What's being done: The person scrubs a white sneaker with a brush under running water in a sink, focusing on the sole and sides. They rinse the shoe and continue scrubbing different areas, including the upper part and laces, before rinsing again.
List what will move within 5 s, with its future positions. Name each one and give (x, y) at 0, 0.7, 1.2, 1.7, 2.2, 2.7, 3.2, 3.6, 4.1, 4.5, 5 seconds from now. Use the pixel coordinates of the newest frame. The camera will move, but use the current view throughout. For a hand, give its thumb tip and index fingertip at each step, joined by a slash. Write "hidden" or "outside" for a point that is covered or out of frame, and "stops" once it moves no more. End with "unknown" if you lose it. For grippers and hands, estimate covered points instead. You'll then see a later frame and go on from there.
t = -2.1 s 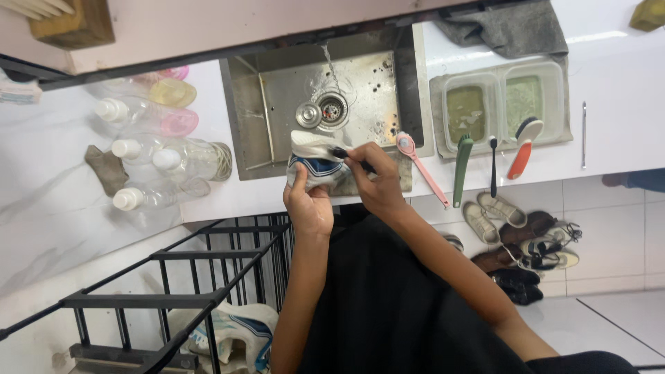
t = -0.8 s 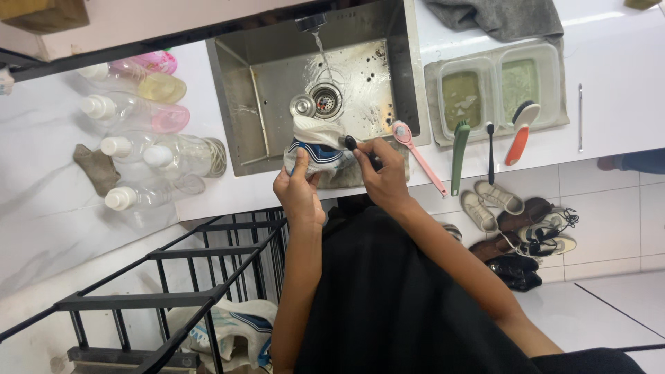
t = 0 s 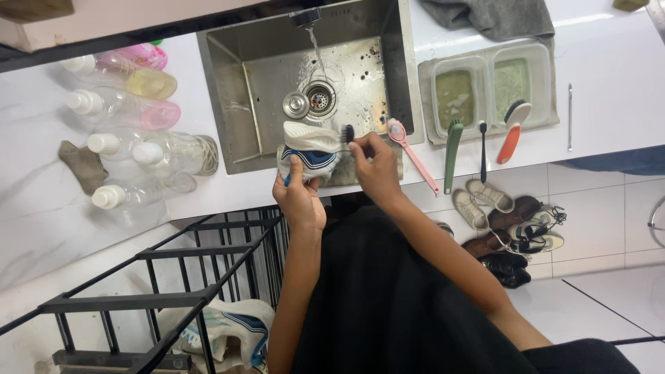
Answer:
white sneaker with blue trim: (312, 150) (302, 156) (303, 160) (305, 158) (301, 158) (299, 162) (298, 160) (300, 154) (292, 152) (303, 135) (324, 149)
black scrubbing brush: (365, 150) (352, 158) (359, 150) (376, 152) (364, 146) (372, 150) (369, 149) (374, 150) (368, 147) (377, 162) (382, 178)
left hand: (292, 154)/(293, 152) (277, 163)/(281, 161) (270, 169)/(275, 167) (266, 171)/(271, 168) (269, 167)/(273, 165) (262, 172)/(268, 170) (257, 170)/(266, 169) (261, 164)/(267, 161) (306, 155)/(295, 161) (303, 138)/(282, 128) (323, 144)/(311, 148)
right hand: (352, 143)/(354, 146) (339, 153)/(342, 155) (348, 145)/(351, 149) (357, 147)/(359, 146) (339, 144)/(340, 146) (351, 147)/(351, 146) (351, 148)/(351, 145) (354, 148)/(354, 146) (346, 145)/(346, 145) (361, 157)/(363, 154) (369, 173)/(372, 172)

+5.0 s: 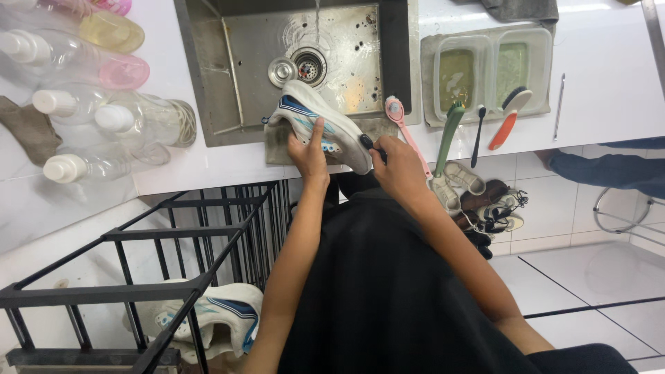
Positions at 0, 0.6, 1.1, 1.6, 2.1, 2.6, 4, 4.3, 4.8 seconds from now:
white sneaker with blue trim: (324, 123) (319, 116) (314, 114) (314, 114) (323, 114) stops
black scrubbing brush: (387, 158) (369, 147) (362, 149) (357, 128) (374, 180) (374, 156) (380, 151) (364, 117) (372, 147)
right hand: (373, 151)/(376, 150) (359, 146)/(361, 145) (355, 150)/(356, 145) (349, 125)/(353, 128) (366, 173)/(370, 178) (365, 147)/(370, 151) (369, 147)/(376, 149) (358, 114)/(362, 120) (366, 148)/(367, 145)

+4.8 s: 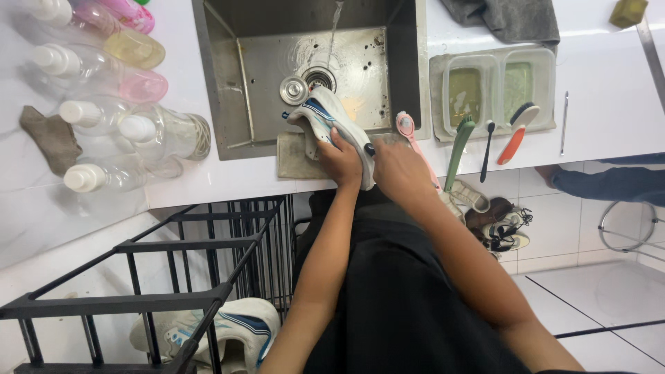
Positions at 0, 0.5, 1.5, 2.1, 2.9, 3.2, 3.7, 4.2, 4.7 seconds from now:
white sneaker with blue trim: (337, 127) (337, 128) (347, 133) (343, 133) (364, 151) (358, 148) (343, 140) (338, 141) (328, 143)
black scrubbing brush: (387, 159) (393, 165) (402, 184) (403, 163) (432, 110) (435, 108) (438, 105) (434, 101) (419, 94)
left hand: (332, 130)/(329, 138) (337, 129)/(332, 136) (373, 177)/(328, 135) (369, 166)/(354, 137) (376, 165)/(368, 143) (387, 148)/(377, 140) (390, 139)/(377, 138) (382, 140)/(372, 138) (379, 141)/(367, 138)
right hand: (381, 159)/(381, 157) (384, 164)/(388, 165) (392, 175)/(395, 179) (385, 153)/(383, 158) (394, 105)/(406, 124) (393, 113)/(403, 134) (392, 120)/(401, 138) (388, 113)/(403, 131) (377, 108)/(392, 123)

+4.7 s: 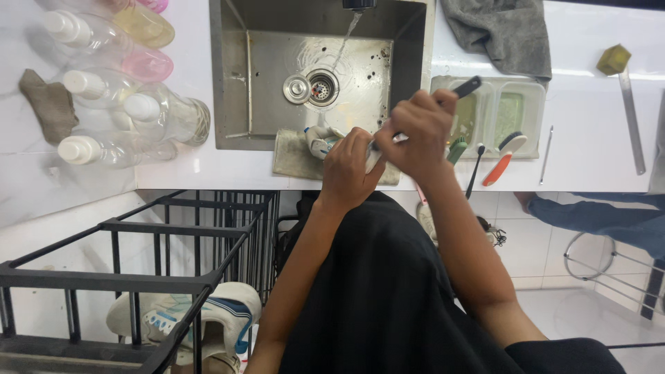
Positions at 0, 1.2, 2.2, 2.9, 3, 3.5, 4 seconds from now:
white sneaker with blue trim: (337, 146) (343, 149) (362, 59) (359, 63) (355, 65) (338, 44) (331, 48)
black scrubbing brush: (429, 112) (427, 107) (447, 141) (400, 122) (399, 107) (393, 109) (371, 114)
left hand: (386, 151)/(375, 146) (382, 154)/(370, 144) (372, 41)/(359, 16) (357, 30)/(348, 10) (348, 22)/(340, 3) outside outside
right hand: (388, 120)/(400, 136) (393, 118)/(399, 133) (433, 121)/(425, 145) (421, 96)/(388, 119) (418, 84)/(387, 105) (387, 81)/(394, 88) (377, 79)/(370, 89)

